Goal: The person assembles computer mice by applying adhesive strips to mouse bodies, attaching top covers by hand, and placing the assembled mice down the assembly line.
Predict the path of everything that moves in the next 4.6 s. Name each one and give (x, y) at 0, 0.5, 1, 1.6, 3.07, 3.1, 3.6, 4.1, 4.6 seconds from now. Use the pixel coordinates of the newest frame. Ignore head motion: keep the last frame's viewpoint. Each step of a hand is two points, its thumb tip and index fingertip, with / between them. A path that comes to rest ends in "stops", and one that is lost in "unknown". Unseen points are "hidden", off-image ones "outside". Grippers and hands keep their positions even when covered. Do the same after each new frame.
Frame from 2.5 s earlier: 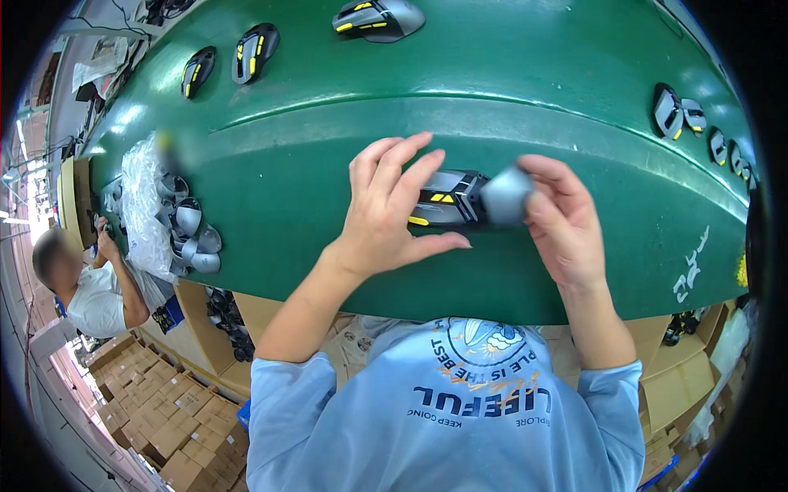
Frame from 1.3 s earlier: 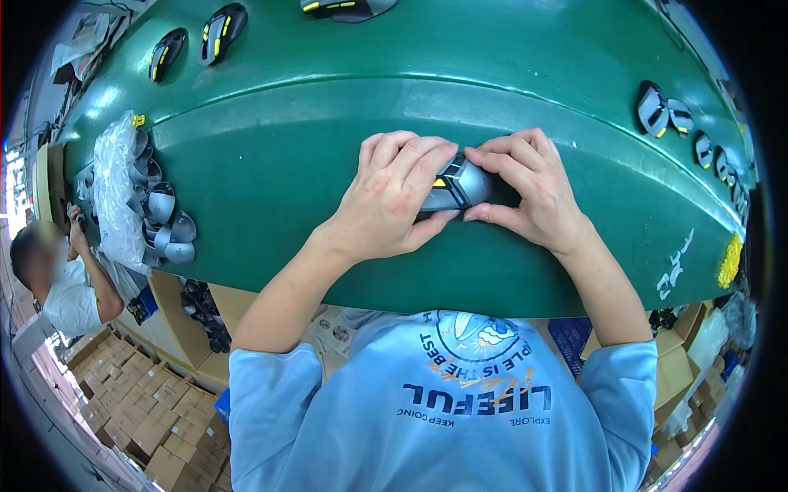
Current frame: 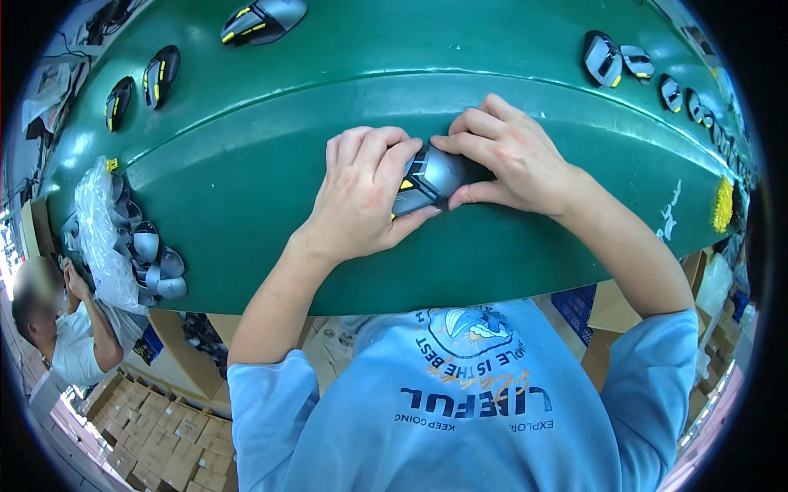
gray and black mouse body: (416, 182) (418, 182) (423, 187) (416, 184) (443, 178) (441, 179) (444, 181) (443, 180) (432, 169)
gray mouse top cover: (443, 170) (445, 169) (447, 175) (442, 174) (431, 190) (429, 190) (444, 169) (445, 169) (436, 154)
left hand: (424, 207)/(418, 143) (421, 199)/(433, 151) (422, 203)/(434, 155) (424, 203)/(406, 140) (434, 246)/(392, 125) (433, 255)/(393, 129) (438, 225)/(387, 127) (436, 213)/(389, 132) (428, 194)/(374, 123)
right hand: (461, 202)/(439, 141) (460, 200)/(441, 137) (457, 195)/(441, 139) (405, 86)/outside (438, 245)/(432, 210) (436, 251)/(430, 216) (442, 211)/(439, 186) (438, 210)/(436, 190) (448, 179)/(431, 179)

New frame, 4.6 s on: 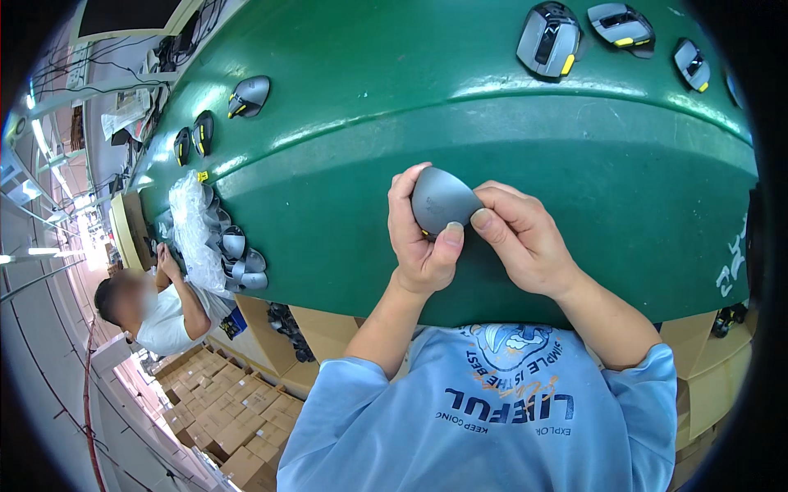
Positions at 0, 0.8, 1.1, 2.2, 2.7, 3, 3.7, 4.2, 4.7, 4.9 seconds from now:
gray and black mouse body: (443, 212) (448, 219) (437, 209) (332, 60) (272, 36) stops
gray mouse top cover: (442, 200) (454, 198) (464, 193) (352, 47) (281, 20) stops
gray and black mouse body: (549, 41) (549, 41) (549, 41) (549, 41) (501, 29) outside outside hidden hidden hidden
gray and black mouse body: (621, 28) (621, 28) (621, 28) (621, 28) (621, 28) (621, 28) (568, 15) hidden hidden hidden
left hand: (455, 229)/(413, 161) (434, 224)/(435, 179) (468, 234)/(434, 167) (369, 77)/(340, 45) (503, 71)/(460, 12) (476, 34)/outside (533, 43)/outside unknown
right hand: (471, 216)/(459, 214) (487, 207)/(464, 213) (502, 182)/(499, 151) (545, 182)/(537, 147) (536, 228)/(534, 210) (546, 222)/(547, 200) (555, 226)/(552, 209) (593, 182)/(588, 166) (588, 207)/(576, 160) (590, 203)/(594, 188)

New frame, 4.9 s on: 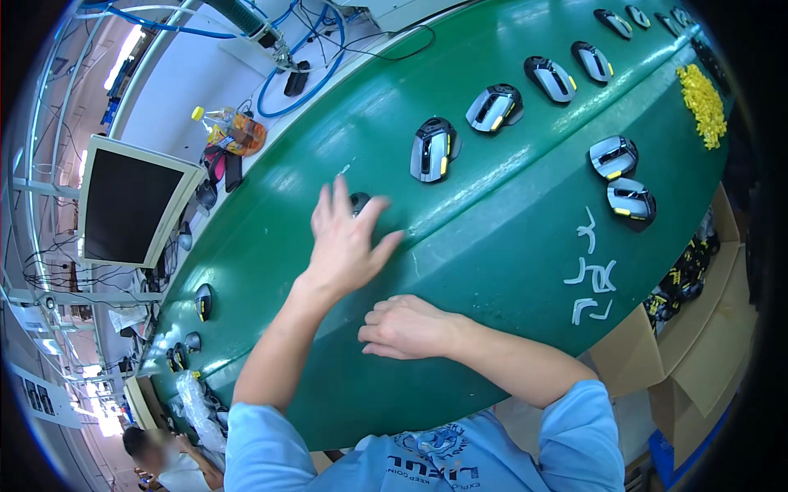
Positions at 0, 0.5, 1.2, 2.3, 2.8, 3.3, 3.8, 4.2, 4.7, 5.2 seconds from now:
gray and black mouse body: (357, 207) (380, 136) (666, 122) (646, 143) stops
gray and black mouse body: (433, 149) (419, 148) (683, 167) (672, 180) stops
gray and black mouse body: (495, 108) (495, 108) (495, 108) (495, 108) (495, 108) (421, 139) (489, 133) (469, 139) (658, 227) (664, 221)
gray and black mouse body: (550, 79) (550, 79) (550, 79) (513, 85) (519, 113) (514, 131) (538, 165) (531, 189) stops
left hand: (396, 238)/(386, 200) (426, 171)/(381, 144) (668, 191)/(658, 138) (384, 325)/(375, 306) (390, 322)/(382, 300) (397, 322)/(387, 296) (388, 319)/(377, 295) (372, 320)/(356, 291) (168, 371)/(239, 344) (196, 401)/(338, 359)
right hand: (370, 349)/(374, 337) (361, 347)/(365, 333) (368, 335)/(337, 321) (507, 97)/(504, 74) (523, 125)/(519, 115) (403, 159)/(446, 117) (511, 183)/(553, 152) (458, 153)/(469, 106) (649, 214)/(689, 202) (648, 211)/(690, 197)

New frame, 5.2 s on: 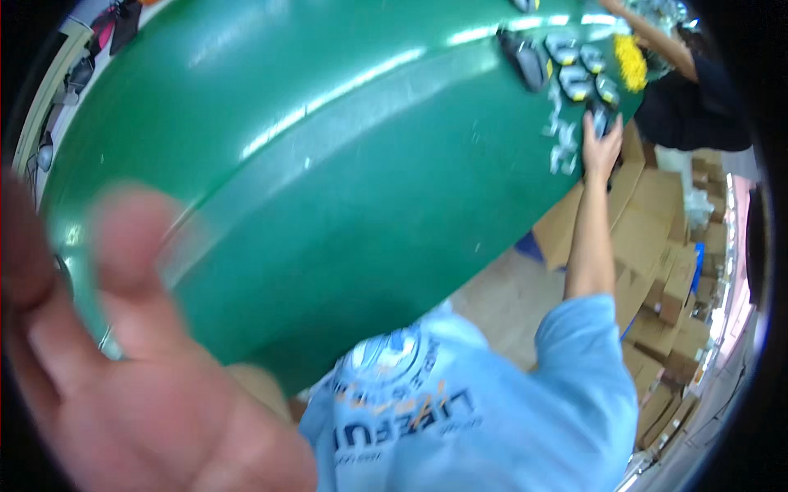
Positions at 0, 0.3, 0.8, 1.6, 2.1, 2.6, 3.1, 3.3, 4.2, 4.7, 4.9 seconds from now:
gray and black mouse body: (600, 119) (598, 123) (587, 101) (601, 127) stops
gray and black mouse body: (526, 4) (526, 4) (526, 4) outside (373, 174) (373, 184) (396, 221) (424, 224) (611, 83) (626, 76) (626, 76)
right hand: (583, 110)/(618, 112) (582, 112)/(617, 115) (595, 94)/(631, 99) (435, 6)/outside (517, 178)/(523, 169) (556, 160)/(557, 158) (413, 254)/(405, 199) (450, 255)/(447, 213) (607, 77)/(616, 85) outside (387, 10)/outside

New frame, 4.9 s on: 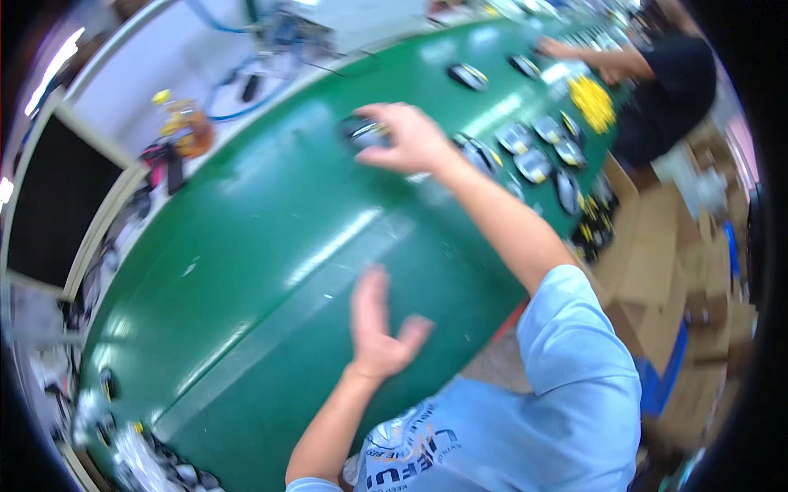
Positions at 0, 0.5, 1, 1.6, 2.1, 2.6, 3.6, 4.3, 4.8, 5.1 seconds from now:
gray and black mouse body: (368, 133) (334, 340) (334, 340) (339, 345) (306, 350) (306, 350) (306, 350) (330, 345) stops
white curved strip: hidden (533, 236) (472, 272) (357, 329) (356, 312) (368, 323) (377, 301) (344, 345) (348, 339) (348, 333)
left hand: (418, 319)/(377, 274) (325, 333)/(297, 299) (379, 490)/(326, 420) (340, 364)/(334, 324) (283, 456)/(258, 486) (518, 490)/outside outside/(489, 476) (345, 360)/(322, 316) stops
right hand: (372, 160)/(370, 115) (527, 243)/(532, 231) (552, 225)/(556, 217) (357, 323)/(352, 313) (349, 306)/(350, 299) (359, 317)/(368, 307) (372, 301)/(373, 293) (347, 339)/(341, 330) (356, 345)/(337, 325) (355, 340)/(341, 321)

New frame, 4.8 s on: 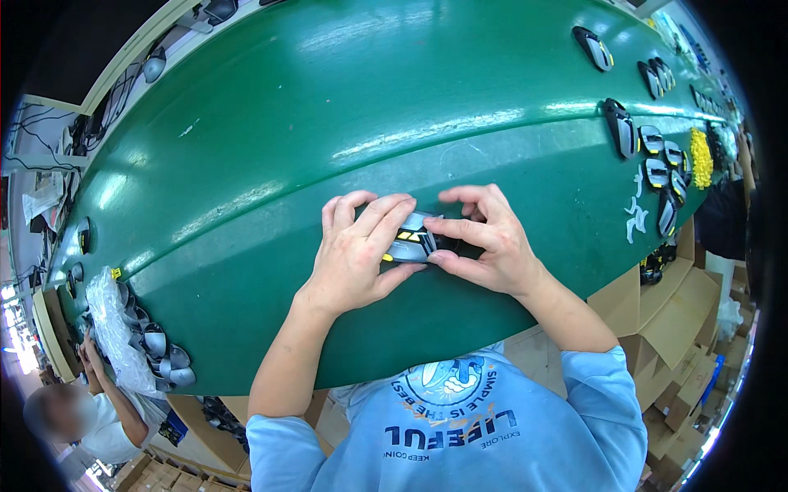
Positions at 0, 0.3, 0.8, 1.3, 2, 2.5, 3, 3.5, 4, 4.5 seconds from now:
gray and black mouse body: (412, 239) (414, 236) (411, 238) (403, 240) (407, 242) (400, 243) (400, 243) (400, 243) (397, 251) (409, 243)
gray mouse top cover: hidden hidden hidden hidden hidden (164, 332) (161, 333) (217, 310) (421, 247) (473, 224)
left hand: (412, 263)/(409, 203) (409, 262)/(408, 201) (414, 265)/(413, 203) (408, 267)/(402, 208) (419, 264)/(428, 232) (166, 326)/(147, 340) (179, 336)/(167, 345) (207, 317)/(205, 321) (406, 272)/(395, 214) (408, 270)/(396, 213)
right hand: (436, 253)/(430, 220) (438, 246)/(436, 217) (439, 256)/(436, 224) (432, 252)/(423, 225) (449, 261)/(433, 215) (518, 186)/(510, 158) (522, 201)/(511, 178) (476, 255)/(460, 212) (440, 251)/(429, 211) (462, 255)/(450, 195)

